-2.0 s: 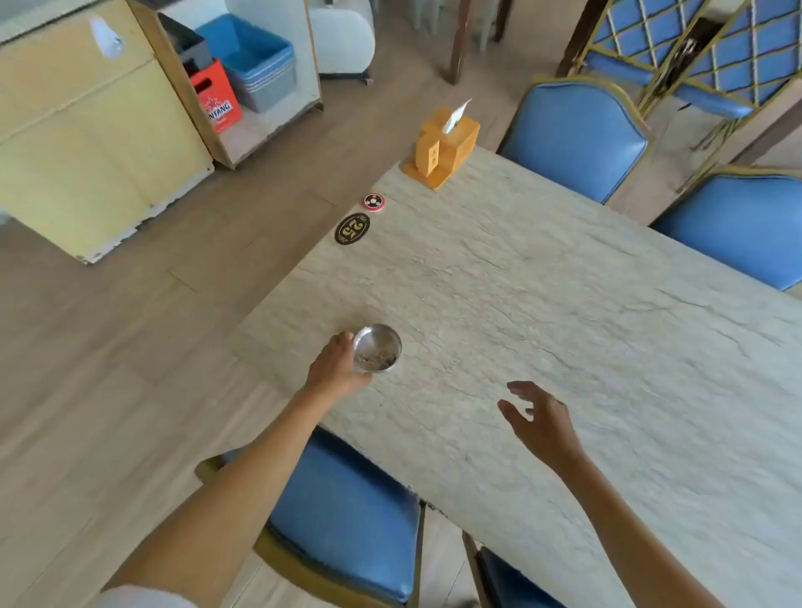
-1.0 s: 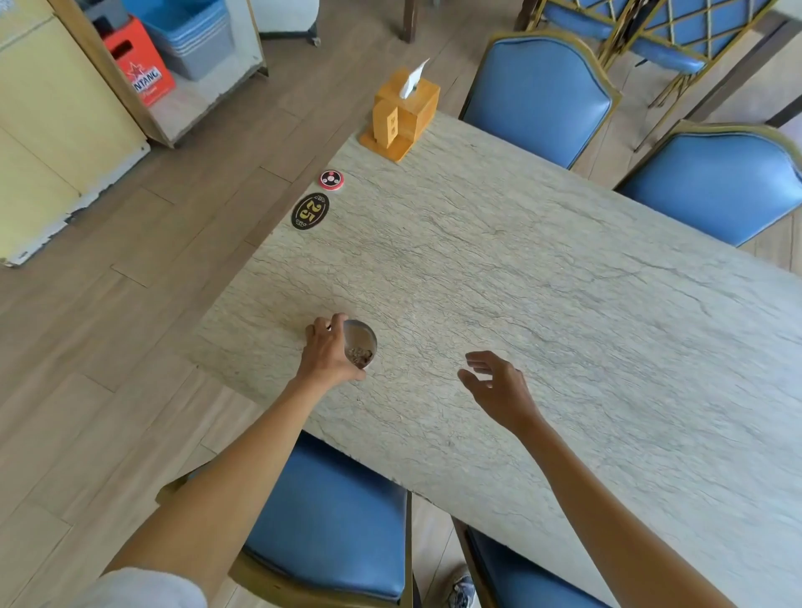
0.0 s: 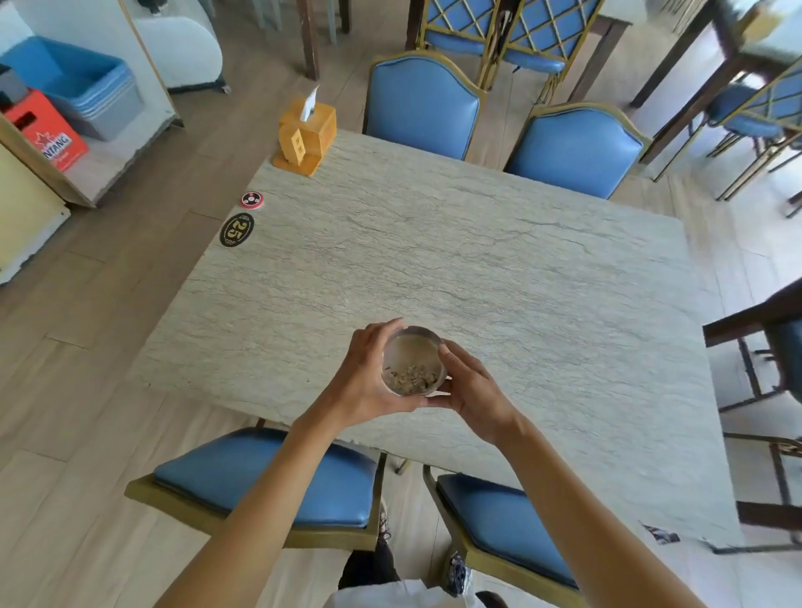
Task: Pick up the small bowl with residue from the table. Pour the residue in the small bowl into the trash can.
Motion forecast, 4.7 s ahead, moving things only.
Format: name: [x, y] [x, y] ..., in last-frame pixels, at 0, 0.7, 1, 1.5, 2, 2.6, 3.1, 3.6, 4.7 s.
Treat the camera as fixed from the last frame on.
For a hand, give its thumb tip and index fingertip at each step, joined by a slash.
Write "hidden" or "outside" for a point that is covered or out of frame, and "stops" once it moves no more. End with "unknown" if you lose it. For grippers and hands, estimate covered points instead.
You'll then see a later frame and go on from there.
small round metal bowl: [412, 361] [593, 442] [738, 507] outside outside outside outside [771, 492] [691, 467]
left hand: [426, 403]/[403, 320] [613, 513]/[587, 393] [728, 546]/[697, 482] outside/[789, 535] outside outside outside [748, 508]/[739, 498] [665, 488]/[658, 478]
right hand: [439, 344]/[418, 340] [625, 422]/[577, 411] [788, 501]/[739, 479] outside outside outside outside [792, 484]/[747, 479] [700, 458]/[681, 455]

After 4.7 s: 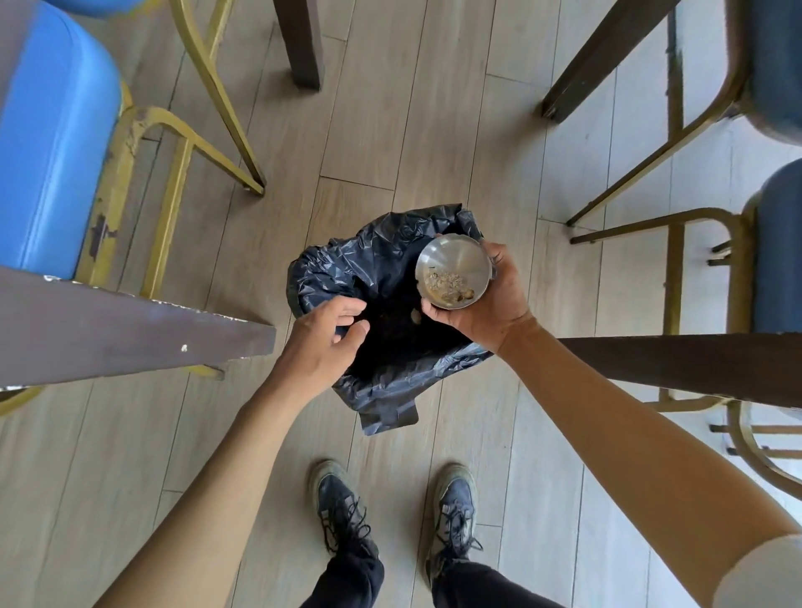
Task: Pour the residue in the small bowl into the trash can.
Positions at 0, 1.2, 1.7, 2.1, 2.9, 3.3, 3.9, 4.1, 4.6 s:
small round metal bowl: [454, 271] [430, 288] [427, 289] [417, 289] [415, 285] [409, 286] [409, 290] [411, 291] [443, 274]
left hand: [362, 320]/[365, 302] [354, 332]/[354, 313] [347, 337]/[346, 317] [344, 334]/[345, 315] [337, 334]/[340, 317] [335, 327]/[337, 308] [337, 328]/[339, 309] [338, 329]/[340, 311] [354, 331]/[355, 306]
right hand: [473, 248]/[436, 247] [421, 262]/[412, 264] [404, 265]/[407, 259] [391, 284]/[406, 257] [388, 301]/[412, 263] [386, 307]/[401, 264] [386, 314]/[404, 264] [386, 314]/[409, 270] [463, 247]/[437, 250]

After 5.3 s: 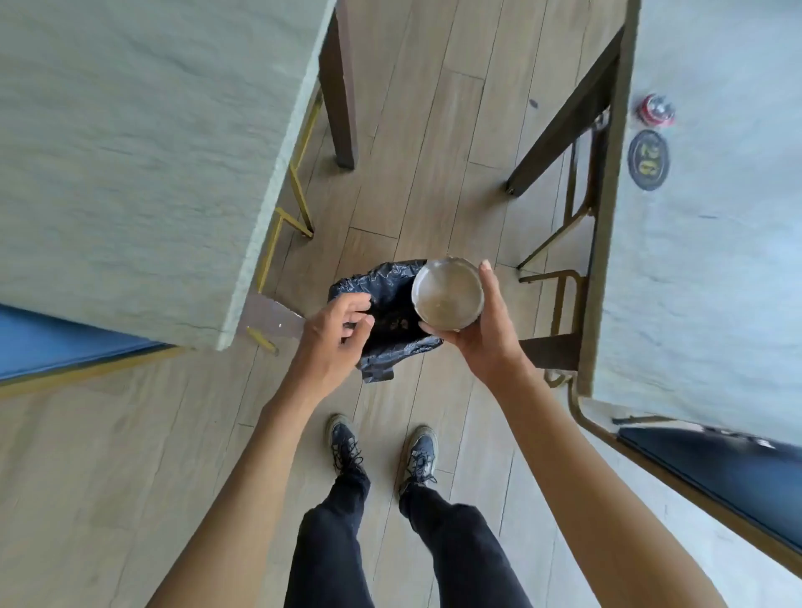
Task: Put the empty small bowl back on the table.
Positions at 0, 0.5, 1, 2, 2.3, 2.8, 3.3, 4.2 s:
small round metal bowl: [447, 295] [309, 351] outside outside outside outside outside outside
left hand: [367, 319]/[370, 299] [305, 443]/[236, 296] outside outside outside outside outside outside
right hand: [477, 266]/[447, 271] [350, 263]/[300, 300] outside outside outside outside outside outside

